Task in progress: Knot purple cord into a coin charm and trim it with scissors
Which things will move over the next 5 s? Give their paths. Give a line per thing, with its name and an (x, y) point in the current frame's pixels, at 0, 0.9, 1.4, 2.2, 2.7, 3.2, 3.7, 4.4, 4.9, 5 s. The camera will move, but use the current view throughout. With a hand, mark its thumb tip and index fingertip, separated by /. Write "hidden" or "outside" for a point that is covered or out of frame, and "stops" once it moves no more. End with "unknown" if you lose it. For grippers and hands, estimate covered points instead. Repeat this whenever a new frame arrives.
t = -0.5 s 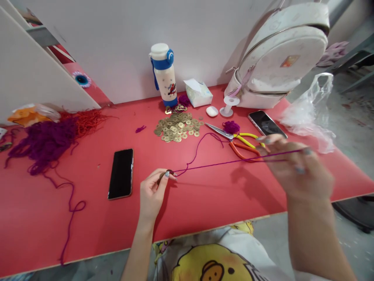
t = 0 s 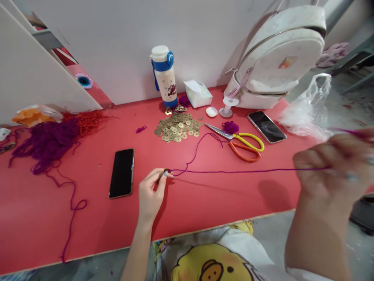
purple cord: (210, 171) (193, 164) (193, 164) (196, 167) (197, 164) (197, 165) (198, 164) (195, 162) (195, 164) (196, 165)
brass coin charm: (163, 173) (190, 170) (191, 169) (186, 168) (189, 167) (191, 168) (193, 169) (191, 167) (194, 172) (194, 173)
left hand: (167, 173)/(173, 178) (184, 173)/(189, 172) (187, 172)/(188, 172) (184, 170)/(183, 168) (189, 167)/(185, 171) (191, 169)/(187, 173) (194, 171)/(188, 175) (190, 169)/(189, 172) (192, 171)/(194, 176) (190, 172)/(192, 177)
right hand: (349, 143)/(305, 126) (197, 168)/(194, 171) (199, 166)/(193, 165) (199, 160)/(198, 167) (200, 158)/(200, 164) (198, 161)/(200, 164) (197, 162)/(198, 165) (196, 163)/(191, 167) (195, 166)/(192, 169) (201, 162)/(198, 167)

